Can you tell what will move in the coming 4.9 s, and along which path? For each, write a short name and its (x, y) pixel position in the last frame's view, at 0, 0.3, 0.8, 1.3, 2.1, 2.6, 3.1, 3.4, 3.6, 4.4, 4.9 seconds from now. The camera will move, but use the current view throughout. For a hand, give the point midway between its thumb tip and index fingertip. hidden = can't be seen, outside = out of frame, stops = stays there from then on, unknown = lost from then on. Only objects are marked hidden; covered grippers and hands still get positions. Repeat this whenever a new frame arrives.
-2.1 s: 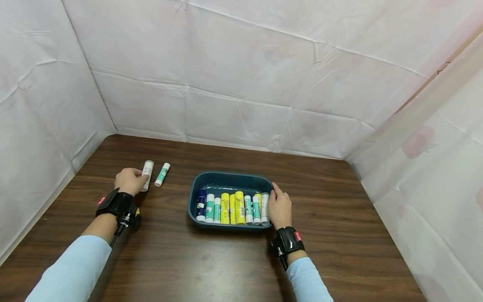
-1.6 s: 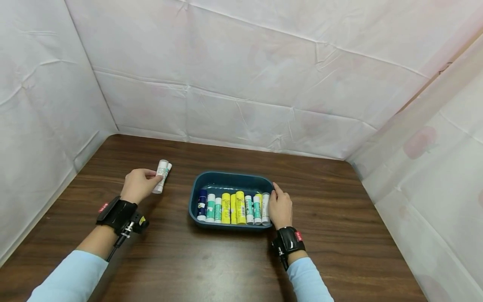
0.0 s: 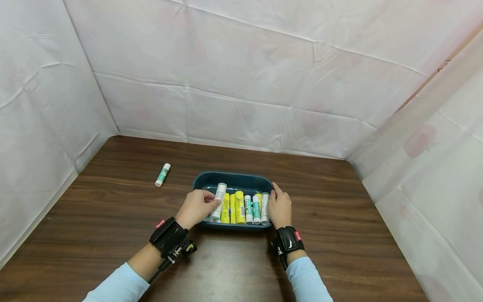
large white glue stick: (219, 200) (224, 205) (228, 207) stops
small green and white glue stick: (162, 174) (162, 174) (162, 174) (162, 174) (162, 174) (162, 174) (162, 174) (162, 174) (162, 173) (168, 181) (182, 189)
left hand: (216, 202) (222, 206) (226, 209) (229, 211) (226, 207) (198, 183) (159, 168) (155, 170) (155, 171) (164, 181) (180, 189)

